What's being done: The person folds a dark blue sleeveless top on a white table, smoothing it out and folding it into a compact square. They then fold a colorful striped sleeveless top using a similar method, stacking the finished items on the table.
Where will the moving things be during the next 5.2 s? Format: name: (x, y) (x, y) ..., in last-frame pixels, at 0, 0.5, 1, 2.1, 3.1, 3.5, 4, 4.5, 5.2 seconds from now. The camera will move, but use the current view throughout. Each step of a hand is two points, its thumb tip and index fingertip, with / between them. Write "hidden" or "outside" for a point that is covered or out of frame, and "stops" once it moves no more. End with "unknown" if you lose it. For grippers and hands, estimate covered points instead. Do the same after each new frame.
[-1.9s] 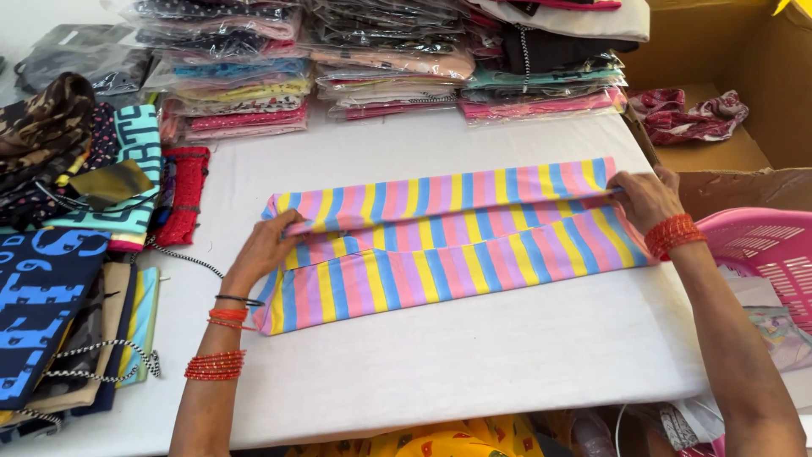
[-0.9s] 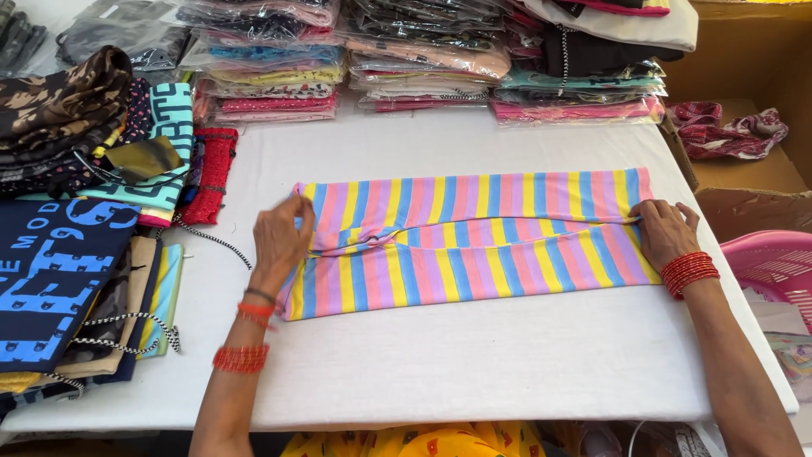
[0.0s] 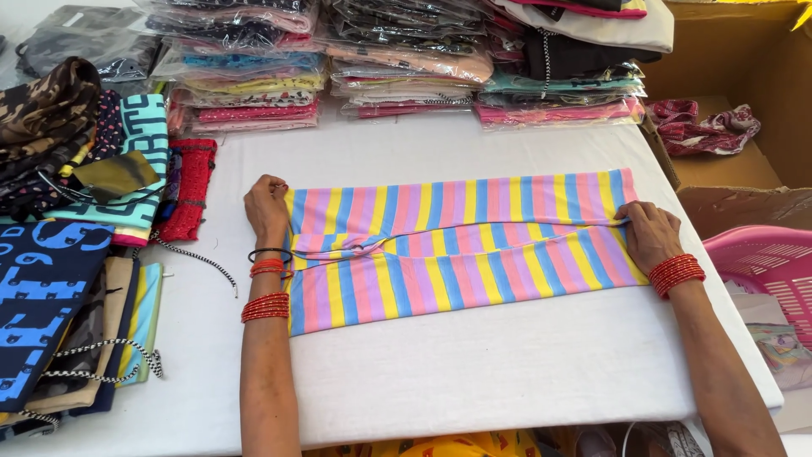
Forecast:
pastel striped sleeveless top: (459, 246) (456, 243) (457, 248) (451, 251) (390, 252) (394, 244) (376, 256) stops
left hand: (279, 188)/(281, 186) (361, 235)/(356, 205) (385, 239)/(374, 212) (463, 211)/(460, 198) (392, 251)/(413, 235) (235, 321)/(265, 286) (196, 309)/(226, 282) (311, 208)/(301, 198) (291, 200)/(286, 195)
right hand: (628, 224)/(619, 215) (604, 226)/(612, 196) (625, 206)/(661, 216) (620, 206)/(635, 211) (432, 170)/(434, 168) (342, 214)/(353, 201) (322, 246)/(319, 218) (439, 185)/(437, 165) (445, 182)/(450, 181)

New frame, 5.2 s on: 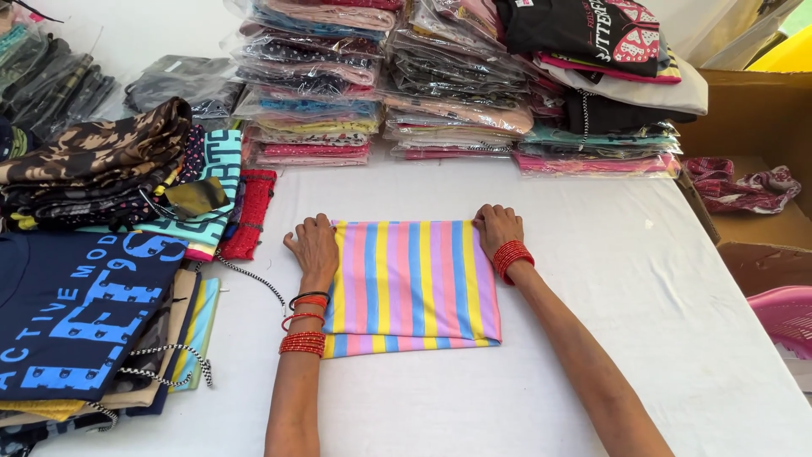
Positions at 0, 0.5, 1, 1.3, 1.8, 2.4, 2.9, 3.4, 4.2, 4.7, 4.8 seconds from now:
pastel striped sleeveless top: (409, 284) (408, 279) (411, 287) (404, 281) (405, 285) (404, 287) (438, 341) (449, 282) (445, 284) (452, 284) (452, 284)
left hand: (330, 228)/(326, 223) (392, 248)/(375, 223) (431, 304)/(422, 271) (363, 361)/(354, 315) (311, 353)/(331, 322) (314, 323)/(314, 313) (330, 284)/(338, 282) (374, 225)/(374, 229) (366, 331)/(346, 293) (369, 297)/(357, 272) (394, 277)/(386, 254)
right hand: (476, 220)/(481, 218) (447, 272)/(443, 237) (504, 281)/(497, 251) (513, 323)/(494, 308) (501, 315)/(479, 309) (494, 310)/(477, 305) (550, 306)/(529, 296) (527, 242)/(521, 242) (524, 314)/(523, 277) (530, 300)/(535, 261) (520, 278)/(528, 241)

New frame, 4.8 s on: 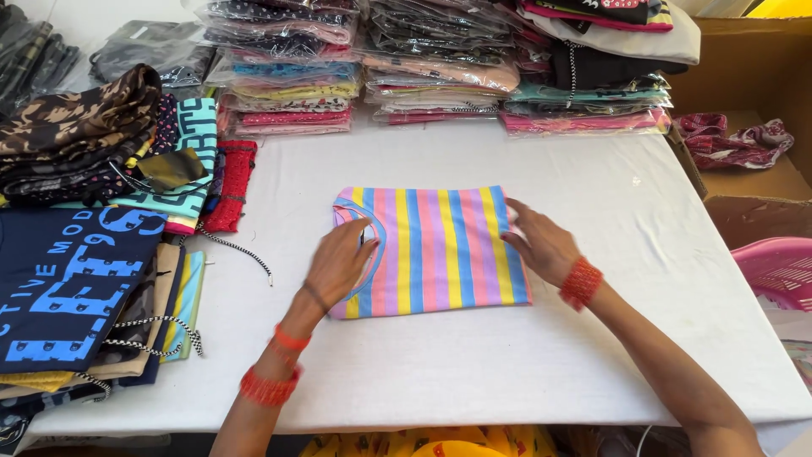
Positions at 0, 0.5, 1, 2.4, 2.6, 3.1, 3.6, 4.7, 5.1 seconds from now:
left hand: (375, 244)/(367, 222) (384, 209)/(379, 186) (372, 194)/(355, 169) (381, 262)/(339, 257) (380, 238)/(333, 245) (394, 231)/(353, 226) (399, 259)/(380, 221) (388, 274)/(376, 228) (386, 283)/(372, 230)
right hand: (502, 240)/(509, 203) (483, 224)/(485, 193) (487, 219)/(491, 188) (520, 251)/(532, 234) (518, 250)/(532, 236) (507, 254)/(528, 236) (501, 242)/(523, 230) (498, 244)/(494, 215) (495, 247)/(509, 213)

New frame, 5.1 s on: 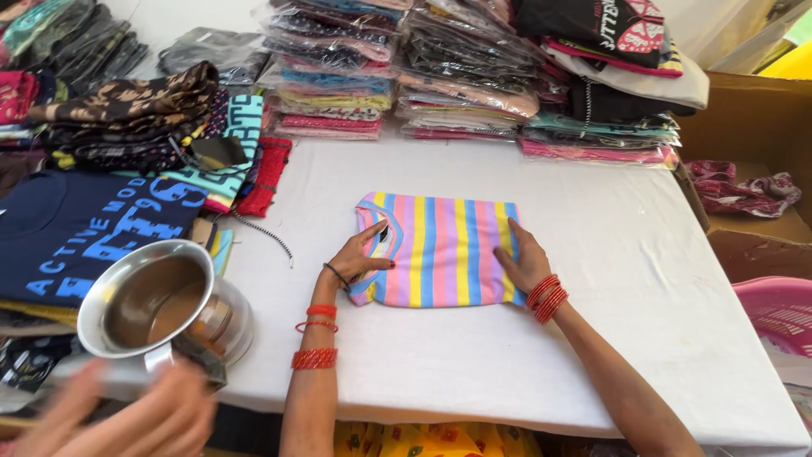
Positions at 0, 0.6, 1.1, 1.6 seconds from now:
left hand: (394, 269)/(385, 222) (367, 283)/(366, 229) (357, 245)/(337, 219) (377, 195)/(376, 187)
right hand: (498, 247)/(513, 218) (509, 279)/(506, 222) (523, 233)/(527, 212) (500, 197)/(506, 192)

